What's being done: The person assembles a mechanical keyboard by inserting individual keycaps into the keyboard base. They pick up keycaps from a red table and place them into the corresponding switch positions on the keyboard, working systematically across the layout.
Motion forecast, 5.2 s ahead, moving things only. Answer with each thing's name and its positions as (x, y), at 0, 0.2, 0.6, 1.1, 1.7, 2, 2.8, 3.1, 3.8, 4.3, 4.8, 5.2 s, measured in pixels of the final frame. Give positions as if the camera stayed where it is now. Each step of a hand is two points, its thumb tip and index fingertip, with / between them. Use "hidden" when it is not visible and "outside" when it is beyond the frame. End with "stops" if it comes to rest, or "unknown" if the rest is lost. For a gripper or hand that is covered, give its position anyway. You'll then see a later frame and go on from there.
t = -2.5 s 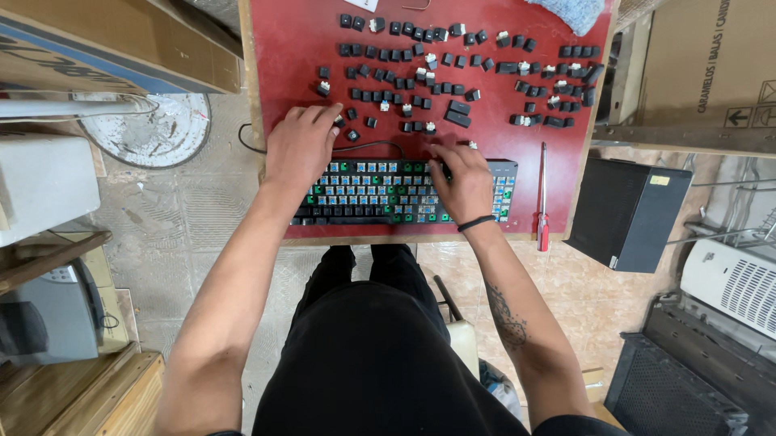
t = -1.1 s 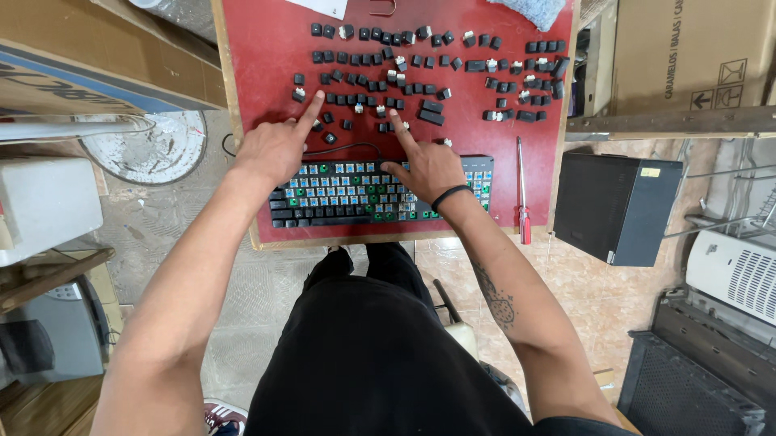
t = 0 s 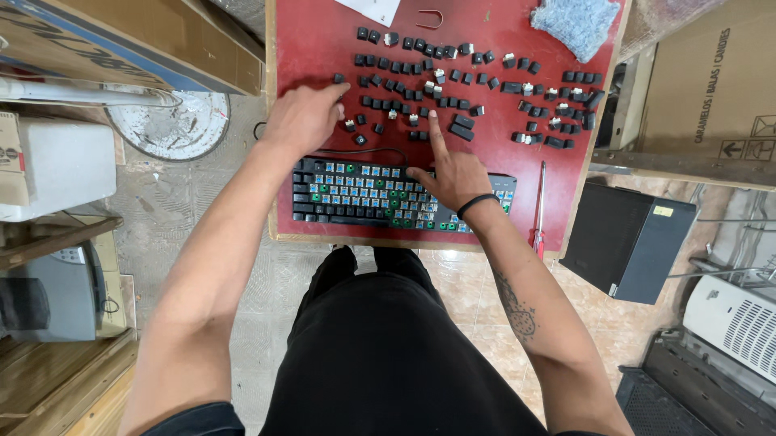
black keycap: (359, 59) (359, 59) (350, 55) (338, 159) (324, 174) (322, 181) (325, 179) hidden hidden hidden hidden hidden
black keycap: (370, 61) (370, 61) (370, 61) (370, 61) (370, 61) (370, 61) (370, 61) (370, 61) (370, 61) (373, 60) (333, 172) (329, 179)
left hand: (341, 113)/(348, 80) (346, 72)/(349, 53) (348, 63)/(347, 54) (327, 164)/(329, 152) (292, 162)/(291, 142) (301, 178)/(296, 153) (317, 180)/(303, 158) (313, 177)/(300, 156) (292, 128)/(300, 114) (287, 133)/(297, 118) (297, 162)/(305, 146) (319, 175)/(322, 161)
right hand: (407, 169)/(433, 112) (408, 174)/(435, 118) (410, 178)/(433, 123) (352, 173)/(347, 157) (332, 176)/(324, 165) (328, 186)/(321, 176) (329, 184)/(325, 175) (331, 181)/(326, 174) (383, 88)/(385, 80) (375, 66)/(370, 49) (334, 175)/(330, 165) (333, 184)/(329, 176)

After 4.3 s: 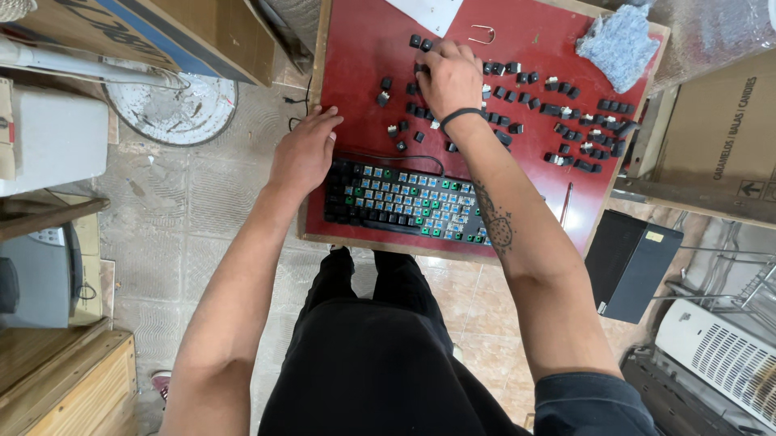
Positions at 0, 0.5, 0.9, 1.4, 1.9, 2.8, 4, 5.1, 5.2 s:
black keycap: (421, 68) (373, 176) (366, 183) (364, 183) (373, 177) (366, 182) hidden hidden hidden
black keycap: (432, 72) (432, 72) (432, 72) (432, 72) (432, 72) (432, 72) (432, 72) (423, 80) (408, 105)
left hand: (331, 132)/(341, 118) (341, 163)/(350, 148) (357, 178)/(361, 164) (361, 185)/(360, 165) (353, 172)/(358, 162) (362, 184)/(361, 161) (365, 180)/(360, 157) (351, 114)/(361, 102) (353, 114)/(362, 101)
right hand: (422, 74)/(420, 57) (374, 180)/(372, 169) (371, 188)/(368, 180) (369, 189)/(368, 182) (375, 187)/(374, 177) (368, 188)/(367, 181) (418, 173)/(418, 167) (424, 88)/(420, 77) (411, 109)/(414, 102)

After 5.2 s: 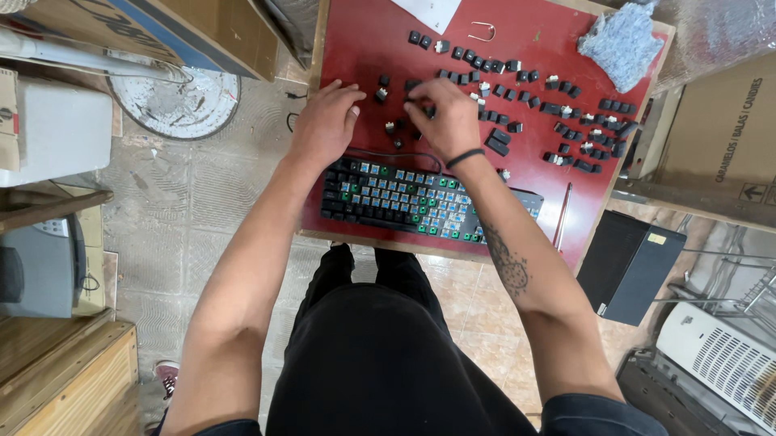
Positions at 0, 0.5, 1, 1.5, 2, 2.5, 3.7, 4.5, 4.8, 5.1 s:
black keycap: (409, 99) (373, 185) (370, 179) (378, 170) hidden hidden hidden hidden hidden hidden
black keycap: (444, 75) (444, 75) (444, 75) (444, 75) (444, 75) (447, 79) (388, 186) (383, 181) hidden hidden
left hand: (353, 107)/(363, 95) (363, 174)/(365, 160) (366, 180)/(367, 163) (374, 181)/(368, 165) (348, 127)/(349, 109) (334, 124)/(345, 111) (331, 127)/(346, 109) (331, 129)/(347, 110) (330, 127)/(347, 108) (336, 123)/(349, 109)
right hand: (412, 104)/(415, 96) (374, 187)/(374, 181) (375, 185)/(372, 184) (381, 183)/(384, 179) (410, 155)/(412, 149) (447, 83)/(446, 73) (386, 190)/(386, 184) (381, 185)/(381, 187) (408, 176)/(409, 169) (465, 133)/(466, 127)

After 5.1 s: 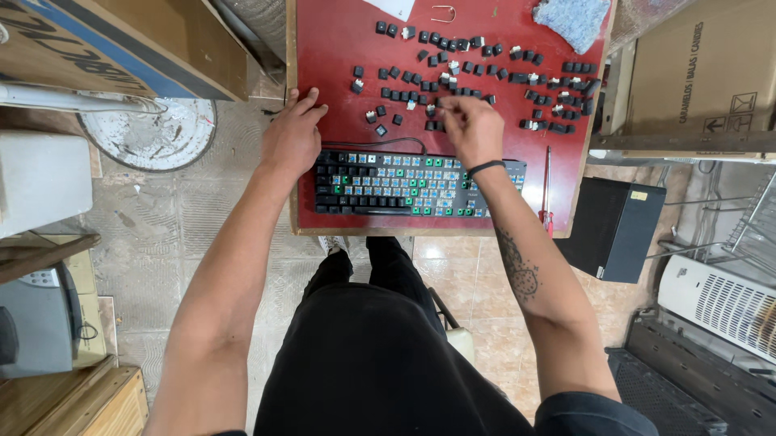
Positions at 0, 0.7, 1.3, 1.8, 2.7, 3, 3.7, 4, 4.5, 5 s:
black keycap: (433, 61) (433, 61) (433, 61) (433, 61) (419, 84) (399, 154) (381, 171) (378, 170) hidden hidden
right hand: (441, 114)/(440, 108) (431, 61)/(431, 52) (431, 65)/(436, 43) (463, 60)/(459, 50) (420, 89)/(425, 81) (399, 159)/(399, 151) (381, 178)/(380, 172) (380, 179)/(378, 177) (402, 163)/(395, 162) (400, 168)/(389, 168)

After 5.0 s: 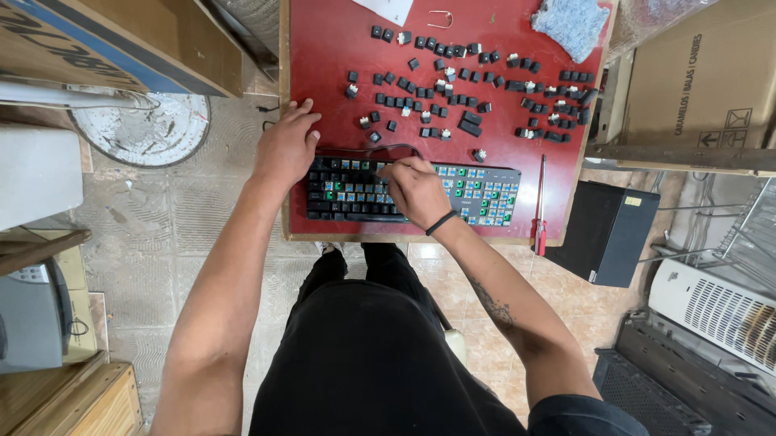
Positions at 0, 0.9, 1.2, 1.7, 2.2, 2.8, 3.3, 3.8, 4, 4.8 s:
black keycap: (413, 63) (413, 63) (405, 71) (408, 68) (413, 71) (385, 179) (385, 178) (387, 171) hidden hidden
right hand: (392, 173)/(382, 173) (417, 69)/(410, 55) (413, 70)/(410, 63) (408, 81)/(408, 55) (415, 79)/(417, 70) (386, 187)/(388, 176) (386, 180)/(387, 172) (383, 175)/(389, 172) (385, 176)/(386, 172) (402, 168)/(403, 164)

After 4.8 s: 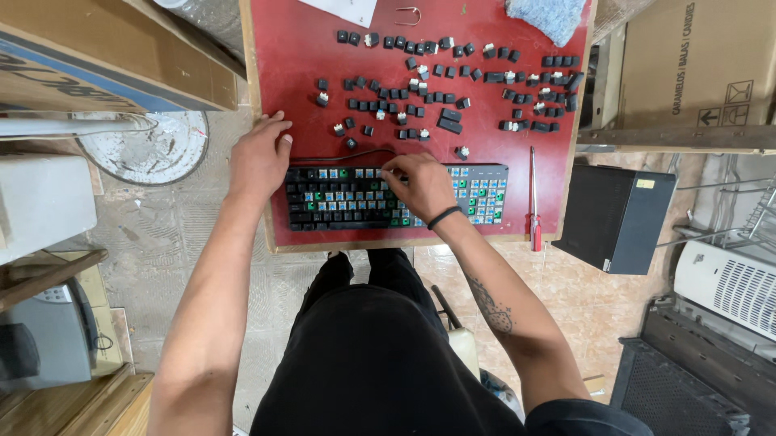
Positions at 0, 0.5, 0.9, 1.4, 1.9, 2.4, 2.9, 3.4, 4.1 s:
left hand: (289, 136)/(293, 120) (368, 47)/(372, 20) (371, 48)/(374, 31) (371, 51)/(374, 32) (368, 49)/(372, 32) (370, 49)/(373, 33) (369, 50)/(372, 34) (369, 52)/(370, 35) (408, 66)/(416, 58)
right hand: (383, 174)/(384, 169) (428, 169)/(428, 167) (426, 175)/(426, 172) (432, 155)/(433, 152) (447, 55)/(441, 36) (449, 54)/(446, 38) (430, 58)/(428, 41) (439, 61)/(439, 28) (425, 72)/(426, 57)

